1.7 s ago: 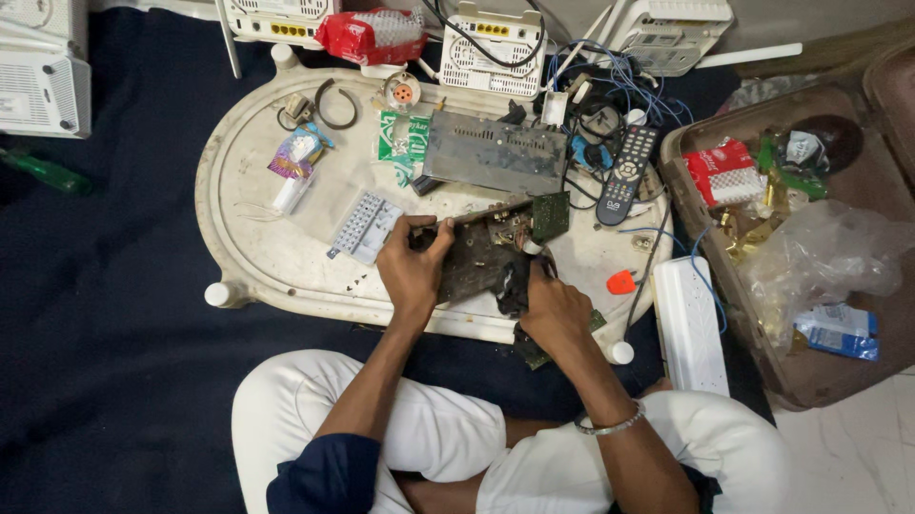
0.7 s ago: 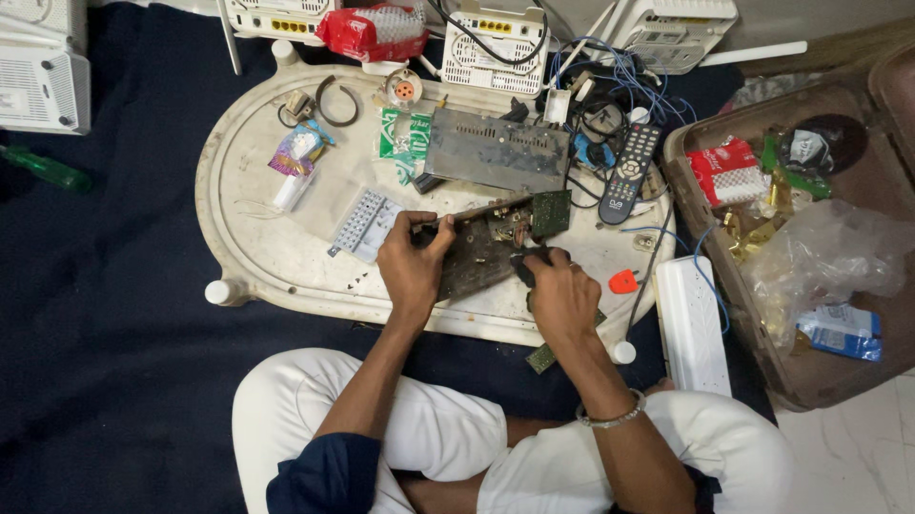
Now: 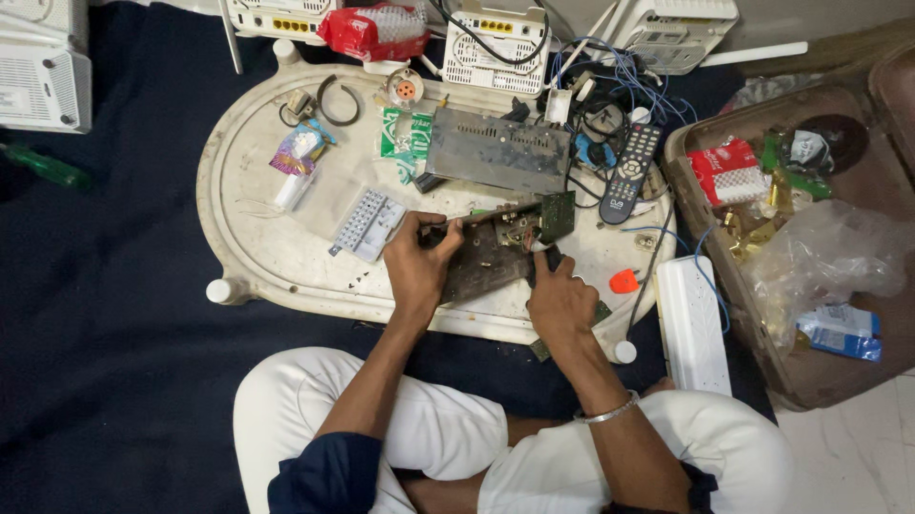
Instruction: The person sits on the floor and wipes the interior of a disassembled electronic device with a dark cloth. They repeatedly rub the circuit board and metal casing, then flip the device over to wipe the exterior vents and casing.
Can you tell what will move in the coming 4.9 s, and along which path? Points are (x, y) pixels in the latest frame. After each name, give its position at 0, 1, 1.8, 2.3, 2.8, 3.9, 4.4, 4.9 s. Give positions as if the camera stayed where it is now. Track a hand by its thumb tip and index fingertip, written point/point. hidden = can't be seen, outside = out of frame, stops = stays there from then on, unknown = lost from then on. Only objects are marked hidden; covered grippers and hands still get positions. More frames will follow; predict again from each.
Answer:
dark cloth: (550, 261) (520, 291) (488, 288) (477, 264) (433, 218) (427, 233) (429, 233) (429, 244)
open metal device chassis: (489, 254) (480, 248) (472, 253) (494, 250) (504, 249) stops
left hand: (457, 222)/(439, 222) (441, 212)/(427, 219) (434, 217)/(426, 222) (466, 230)/(439, 199) (438, 231)/(431, 196) (433, 255)/(423, 216) (440, 231)/(424, 224) (429, 246)/(437, 226)
right hand: (542, 293)/(542, 252) (509, 286)/(528, 275) (505, 304)/(487, 268) (492, 279)/(490, 246) (571, 225)/(582, 210) (500, 272)/(491, 238) (483, 286)/(473, 262) (483, 291)/(469, 270)

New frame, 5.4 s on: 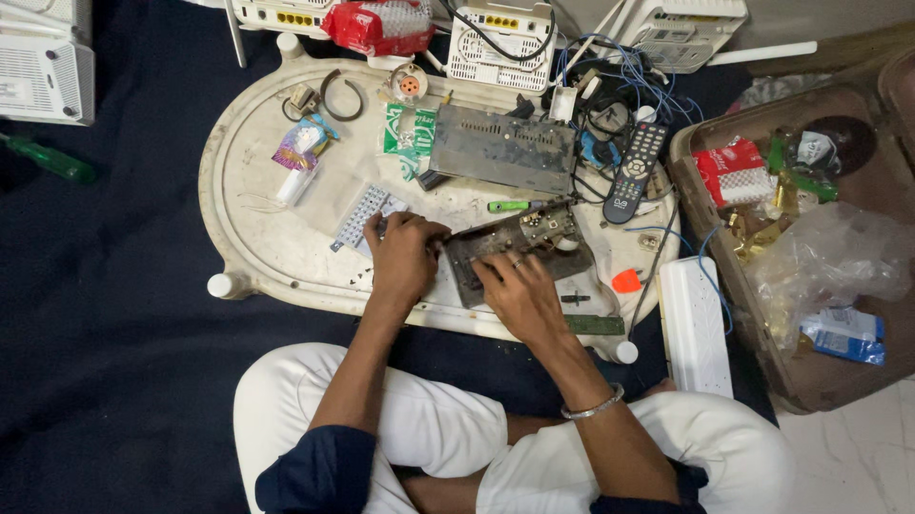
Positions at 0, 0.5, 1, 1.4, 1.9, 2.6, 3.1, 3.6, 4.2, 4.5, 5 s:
dark cloth: (432, 247) (436, 248) (436, 250) (436, 249) (437, 248) (438, 249) (440, 247) (387, 273) (390, 274) (397, 270) (397, 270)
left hand: (434, 244)/(447, 235) (447, 252)/(450, 235) (450, 264)/(449, 236) (449, 264)/(449, 235) (450, 263)/(450, 236) (456, 271)/(450, 236) (454, 267)/(451, 237) (454, 264)/(454, 239) (476, 284)/(451, 233) (482, 284)/(470, 225) (487, 291)/(476, 236)
right hand: (486, 289)/(478, 262) (485, 286)/(475, 262) (497, 280)/(471, 260) (496, 284)/(470, 265) (485, 285)/(469, 263) (486, 283)/(468, 261) (487, 285)/(466, 260) (484, 285)/(470, 263) (488, 283)/(478, 257) (524, 257)/(525, 239) (531, 274)/(530, 248)

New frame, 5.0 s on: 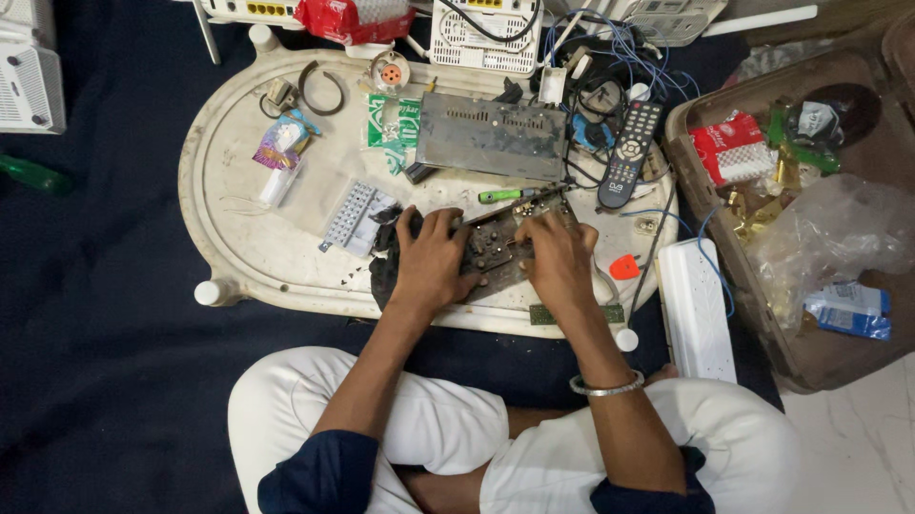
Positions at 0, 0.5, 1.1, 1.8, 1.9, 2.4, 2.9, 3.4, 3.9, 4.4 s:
open metal device chassis: (512, 246) (510, 246) (509, 244) (506, 246) (506, 245) (508, 246) (507, 248) (507, 248) (505, 247) (487, 242)
left hand: (478, 284)/(465, 229) (481, 276)/(469, 230) (476, 275)/(469, 234) (477, 275)/(468, 233) (480, 275)/(468, 232) (478, 277)/(468, 232) (472, 283)/(457, 236) (474, 282)/(455, 233) (471, 275)/(457, 233) (453, 258)/(455, 222)
right hand: (522, 265)/(520, 238) (507, 267)/(504, 229) (501, 274)/(500, 233) (499, 269)/(499, 235) (498, 270)/(499, 234) (497, 269)/(500, 233) (493, 279)/(504, 209) (492, 278)/(510, 223) (491, 272)/(501, 234) (485, 263)/(495, 223)

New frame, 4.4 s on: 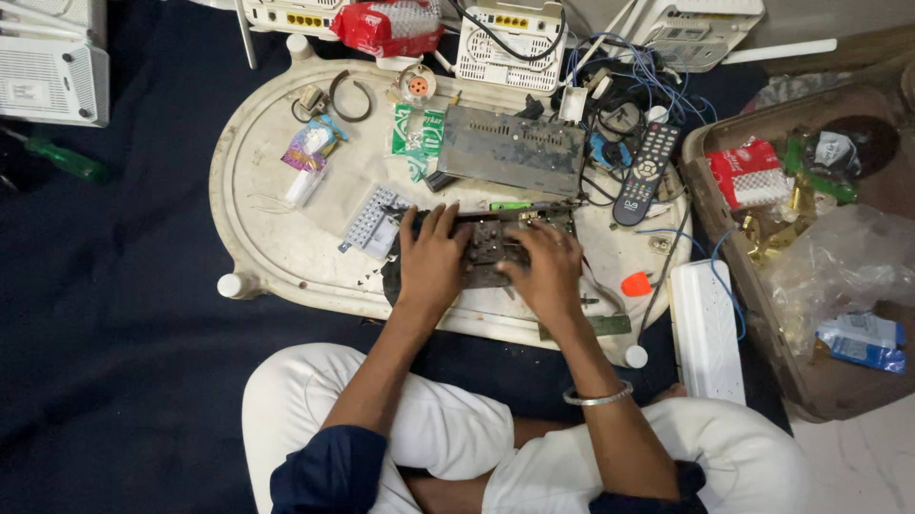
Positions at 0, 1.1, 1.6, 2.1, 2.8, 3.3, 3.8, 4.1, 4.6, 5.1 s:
narrow green circuit board with ribbon cable: (589, 327) (589, 327) (589, 327) (574, 328) (561, 347) (549, 351) stops
left hand: (466, 262)/(470, 227) (455, 272)/(451, 205) (506, 282)/(508, 236) (522, 285)/(507, 229) stops
right hand: (497, 269)/(508, 231) (544, 258)/(566, 233) (539, 259)/(556, 245) (544, 249)/(561, 245) (540, 266)/(551, 250) (538, 270)/(543, 252) (531, 274)/(536, 256) (532, 278)/(535, 259) (536, 260)/(554, 228) (527, 272)/(546, 237)

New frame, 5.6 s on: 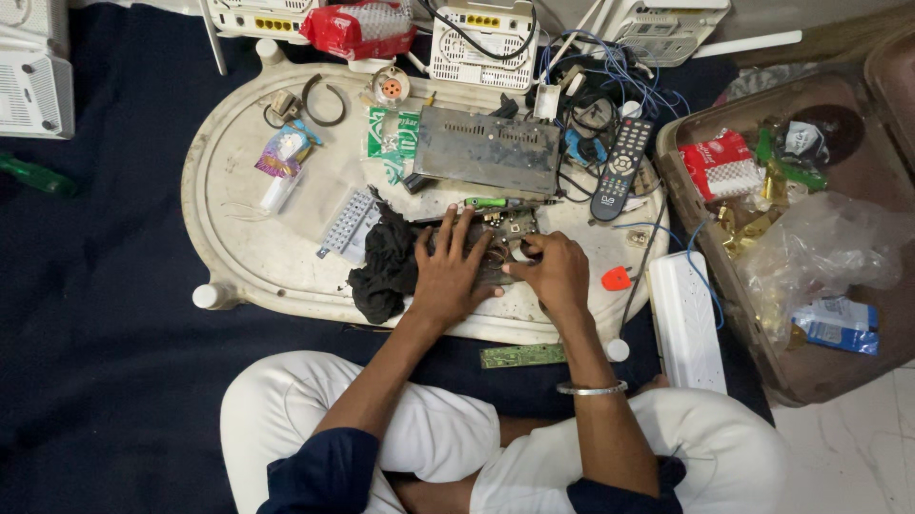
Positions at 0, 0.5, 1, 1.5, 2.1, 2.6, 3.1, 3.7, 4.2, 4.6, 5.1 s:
right hand: (505, 271)/(526, 244) (502, 271)/(525, 249) (501, 269)/(524, 251) (500, 270)/(525, 252) (542, 249)/(551, 230) (532, 251)/(536, 228) (534, 254)/(535, 223) (525, 249)/(526, 230) (530, 242)/(519, 231) stops

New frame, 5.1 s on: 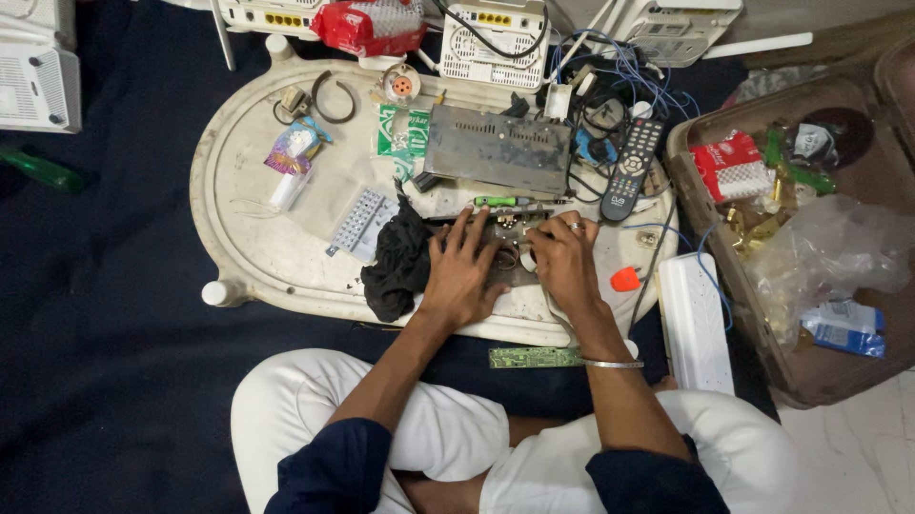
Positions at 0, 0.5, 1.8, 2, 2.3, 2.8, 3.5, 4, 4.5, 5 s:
dark cloth: (396, 264) (396, 264) (369, 273) (350, 272) (375, 257) stops
open metal device chassis: (499, 250) (498, 249) (489, 253) (485, 250) stops
left hand: (504, 291)/(497, 242) (504, 292)/(498, 238) (415, 251)/(421, 224) (404, 257)/(399, 226) (477, 270)/(472, 250) (492, 279)/(491, 266) (502, 261)/(499, 256) (492, 279)/(510, 250) (487, 271)/(506, 260) (486, 272)/(507, 261)
right hand: (535, 246)/(526, 235) (535, 248)/(525, 236) (527, 285)/(521, 241) (524, 289)/(515, 247) (523, 272)/(515, 243) (531, 270)/(520, 245) (510, 248)/(506, 242) (520, 246)/(523, 235) (519, 247)/(522, 241) (515, 245)/(513, 235)

